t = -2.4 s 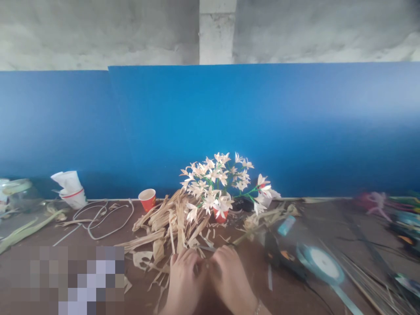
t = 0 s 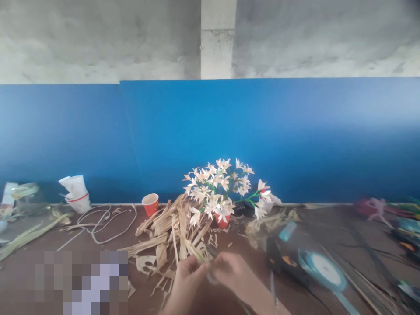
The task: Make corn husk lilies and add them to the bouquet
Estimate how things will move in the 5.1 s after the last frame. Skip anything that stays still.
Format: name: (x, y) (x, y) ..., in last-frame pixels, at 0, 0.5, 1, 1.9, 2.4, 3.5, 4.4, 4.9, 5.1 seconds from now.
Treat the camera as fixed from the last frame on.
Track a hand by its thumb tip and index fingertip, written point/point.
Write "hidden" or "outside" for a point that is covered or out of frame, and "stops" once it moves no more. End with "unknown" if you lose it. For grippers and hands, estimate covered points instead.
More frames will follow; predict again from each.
long pale green corn husk: (213, 273) (214, 276) (211, 273) (165, 254) (162, 244) stops
thin corn husk strip: hidden hidden hidden (234, 226) (211, 232) (217, 238) stops
left hand: (212, 263)/(211, 272) (212, 267)/(216, 270) (201, 251)/(203, 259) (161, 222)/(153, 232) (221, 239)/(218, 255) (212, 245)/(219, 246) (218, 243)/(216, 250) (214, 232)/(208, 246) (216, 232)/(215, 240)
right hand: (213, 271)/(212, 272) (209, 278)/(212, 278) (216, 255)/(220, 268) (235, 229)/(233, 238) (217, 246)/(215, 251) (218, 243)/(220, 246) (222, 245)/(219, 247) (224, 247)/(221, 249) (227, 245)/(224, 249)

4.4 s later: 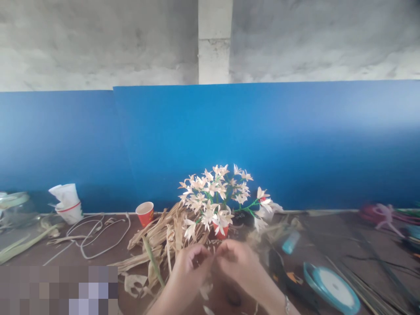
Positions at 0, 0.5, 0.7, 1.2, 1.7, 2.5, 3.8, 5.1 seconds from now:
left hand: (214, 259)/(212, 267) (209, 247)/(203, 262) (212, 247)/(212, 256) (220, 272)/(215, 279) (216, 266)/(219, 266) (213, 257)/(215, 261) (209, 273)/(215, 273) (215, 257)/(210, 257)
right hand: (219, 261)/(217, 263) (222, 264)/(219, 266) (225, 261)/(222, 265) (225, 274)/(220, 274) (231, 261)/(226, 268) (231, 256)/(230, 263) (225, 262)/(224, 271) (224, 259)/(221, 264)

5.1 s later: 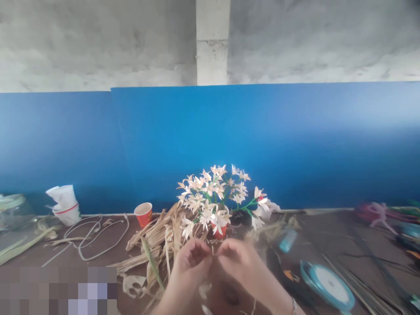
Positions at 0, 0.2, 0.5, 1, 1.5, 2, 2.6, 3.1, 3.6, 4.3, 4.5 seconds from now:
thin corn husk strip: (213, 254) (215, 254) (214, 254) (212, 254) (209, 251) (213, 255) (212, 253) (212, 252) (220, 256) (218, 261) (218, 262)
left hand: (213, 257)/(208, 256) (213, 261)/(213, 264) (214, 259)/(211, 266) (209, 250)/(205, 266) (205, 246)/(195, 267) (212, 248)/(205, 268) (209, 247)/(202, 267) (210, 248)/(201, 268) unknown
right hand: (221, 259)/(219, 263) (220, 259)/(217, 263) (219, 261)/(217, 263) (223, 265)/(218, 265) (230, 256)/(223, 255) (217, 263)/(213, 269) (226, 269)/(216, 263) (234, 260)/(222, 255) (239, 256)/(231, 260) (233, 262)/(225, 270) (234, 262)/(225, 269)

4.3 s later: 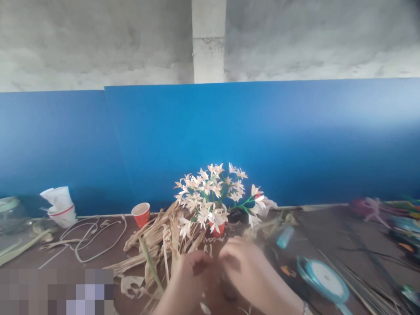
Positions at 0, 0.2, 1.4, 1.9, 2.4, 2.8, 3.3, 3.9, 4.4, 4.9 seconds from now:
thin corn husk strip: (216, 259) (216, 260) (215, 254) (211, 254) (213, 254) (215, 254) (217, 253) (212, 251) (214, 250) (220, 264)
left hand: (216, 269)/(217, 270) (218, 267)/(217, 272) (215, 254)/(210, 259) (210, 250)/(206, 260) (215, 254)/(215, 264) (219, 257)/(221, 266) (216, 265)/(221, 272) (216, 255)/(213, 266) (214, 261)/(218, 266) (220, 258)/(221, 266)
right hand: (231, 260)/(223, 268) (231, 259)/(223, 266) (224, 261)/(223, 269) (218, 265)/(219, 272) (220, 253)/(218, 262) (222, 247)/(222, 260) (224, 247)/(236, 264) (216, 250)/(215, 258) (221, 242)/(226, 253) (297, 287)/(277, 261)

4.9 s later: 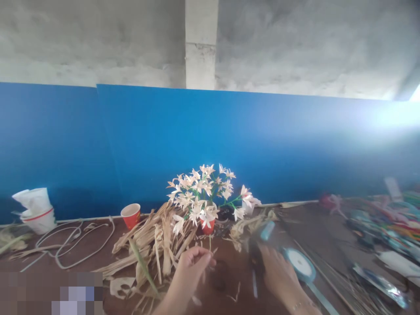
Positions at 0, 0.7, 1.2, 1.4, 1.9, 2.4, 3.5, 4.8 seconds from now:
black hot glue gun: (259, 261) (233, 269) (233, 269) (233, 269) (233, 270) (234, 270) (246, 271) (261, 263)
thin corn husk strip: (211, 258) (210, 253) (211, 253) (211, 252) (211, 253) (212, 253) (212, 257) (187, 266)
left hand: (210, 252)/(211, 260) (210, 254)/(209, 263) (211, 256)/(210, 265) (211, 255)/(210, 265) (211, 256)/(210, 266) (211, 256)/(210, 266) (212, 262)/(209, 271) (187, 262)/(186, 274)
right hand: (277, 273)/(261, 253) (227, 271)/(230, 277) (227, 269)/(228, 275) (228, 271)/(229, 275) (230, 272)/(229, 275) (230, 272)/(229, 275) (248, 273)/(243, 272) (210, 263)/(207, 268)

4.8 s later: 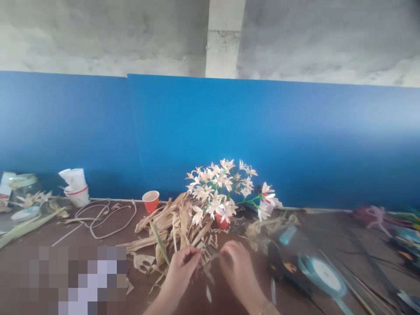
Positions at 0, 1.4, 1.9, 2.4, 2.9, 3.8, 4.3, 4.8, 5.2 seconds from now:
thin corn husk strip: (203, 255) (210, 265) (209, 265) (210, 267) (211, 265) (211, 268) (212, 271) (210, 266) (208, 264)
small corn husk petal: (214, 257) (214, 262) (214, 262) (215, 263) (215, 261) (215, 263) (216, 266) (214, 263) (213, 260)
left hand: (203, 252)/(201, 262) (212, 266)/(209, 278) (212, 264)/(210, 276) (214, 264)/(211, 276) (211, 268)/(213, 270) (210, 272)/(212, 279) (209, 277)/(216, 283) (209, 273)/(214, 274) (207, 266)/(209, 272)
right hand: (224, 257)/(221, 260) (222, 262)/(221, 267) (223, 255)/(218, 253) (219, 257)/(221, 269) (219, 257)/(220, 268) (219, 257)/(221, 269) (222, 258)/(228, 274) (222, 255)/(225, 271) (233, 246)/(232, 256)

